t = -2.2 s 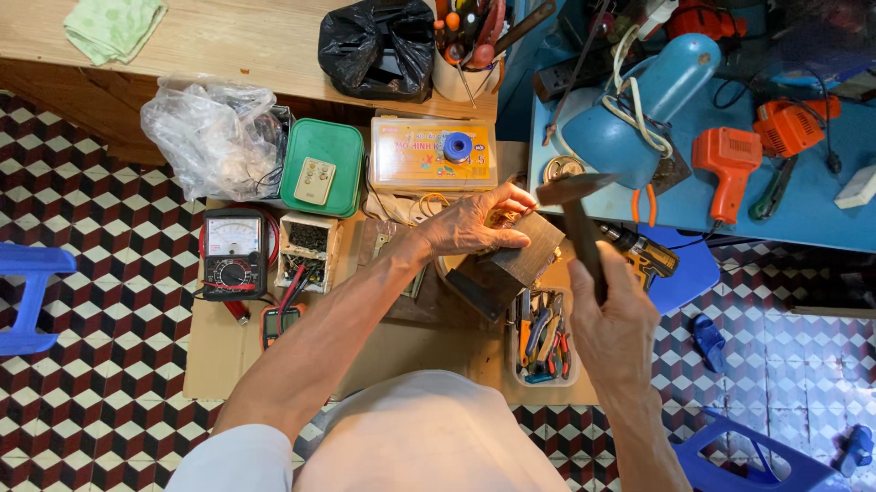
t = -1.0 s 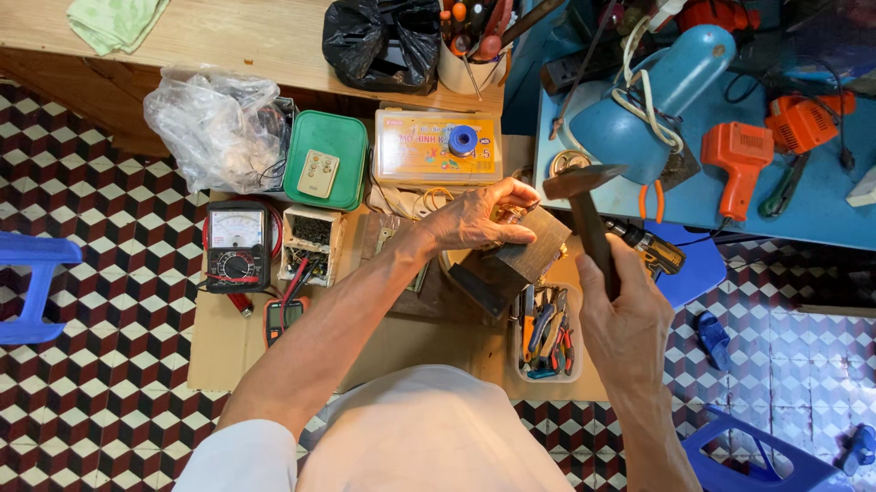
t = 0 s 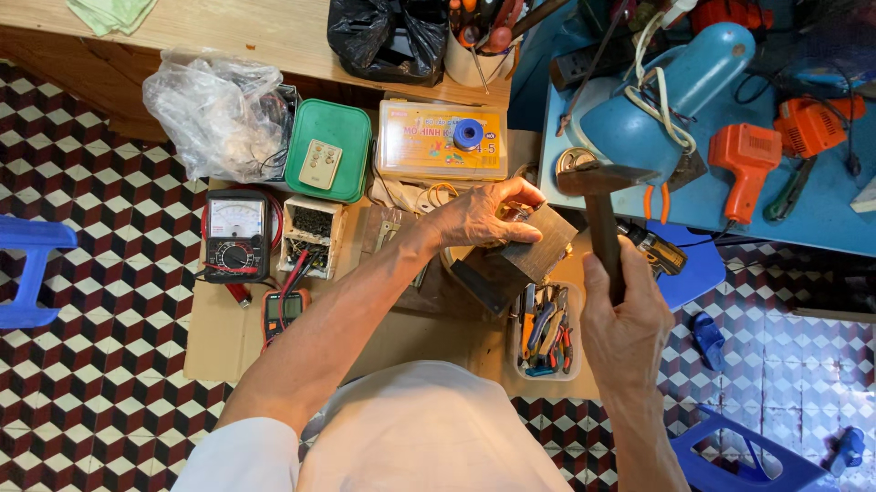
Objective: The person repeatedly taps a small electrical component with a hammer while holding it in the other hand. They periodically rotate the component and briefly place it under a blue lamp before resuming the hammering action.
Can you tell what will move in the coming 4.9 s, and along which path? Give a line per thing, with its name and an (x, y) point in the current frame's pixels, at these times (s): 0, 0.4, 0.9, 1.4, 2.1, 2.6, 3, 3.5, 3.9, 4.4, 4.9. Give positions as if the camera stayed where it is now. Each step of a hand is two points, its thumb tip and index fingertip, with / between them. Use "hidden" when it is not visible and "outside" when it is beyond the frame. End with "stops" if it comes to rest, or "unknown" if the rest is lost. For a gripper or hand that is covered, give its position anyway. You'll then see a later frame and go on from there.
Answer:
hammer with wooden handle: (601, 216) (597, 213) (596, 214) (578, 219) (561, 223) (564, 221) (568, 252) (559, 241) (569, 248) (561, 247) (540, 248)
iron-core transformer with copper windings: (530, 246) (531, 244) (530, 244) (524, 246) (517, 248) (514, 249) (510, 250) (526, 241) (537, 241) (533, 234) (530, 233)
left hand: (540, 240)/(543, 201) (538, 238)/(544, 200) (538, 238)/(543, 203) (535, 241)/(540, 205) (528, 241)/(535, 206) (527, 242)/(532, 202) (521, 244)/(524, 204) (487, 194)/(486, 157) stops
right hand: (587, 261)/(603, 239) (588, 259)/(603, 234) (585, 261)/(597, 239) (572, 258)/(583, 238) (568, 257)/(581, 244) (567, 258)/(578, 243) (571, 284)/(582, 270) (573, 261)/(553, 251) (559, 235)/(533, 222) (553, 236)/(548, 256) (537, 243)/(535, 265)

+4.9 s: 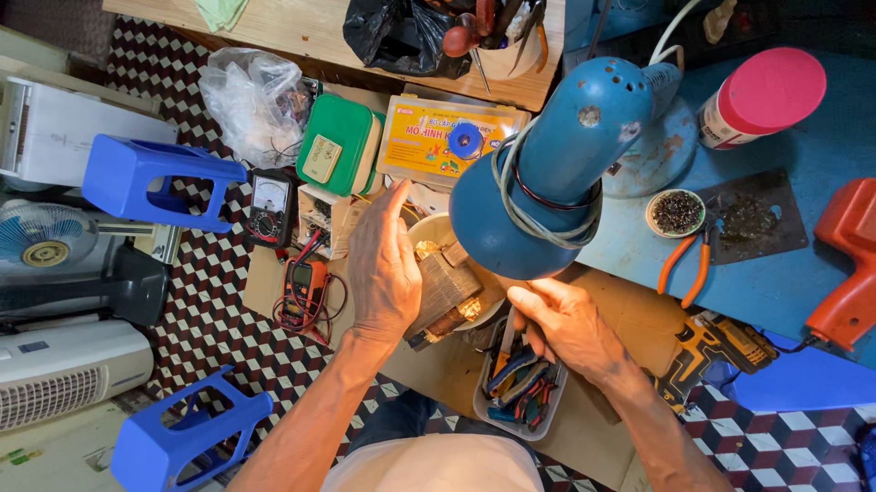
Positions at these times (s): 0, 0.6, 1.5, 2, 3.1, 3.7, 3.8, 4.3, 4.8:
hammer with wooden handle: (525, 297) (514, 286) (527, 285) (546, 287) (574, 347) (557, 411) (567, 407) (577, 345) (525, 284)
iron-core transformer with copper windings: (439, 288) (438, 290) (439, 294) (443, 332) (443, 332) (443, 332) (443, 332) (443, 332) (452, 291)
small round brass-coloured speaker: hidden hidden hidden hidden (597, 236) (685, 235) (680, 237) (645, 244) (645, 244)
small round tin of screws: (676, 212) (676, 212) (676, 212) (676, 212) (676, 212) (711, 191) stops
left hand: (403, 227)/(402, 185) (401, 227)/(398, 187) (405, 226)/(404, 191) (463, 295)/(464, 274) (598, 267)/(582, 198) (687, 267)/(678, 194) (676, 274)/(665, 201) (471, 333)/(474, 303) (421, 218)/(391, 179)
right hand: (518, 291)/(516, 316) (521, 296)/(513, 305) (531, 292)/(522, 295) (555, 300)/(563, 330) (576, 370)/(581, 389) (567, 443)/(566, 464) (576, 439)/(570, 457) (578, 375)/(570, 395) (521, 297)/(515, 257)

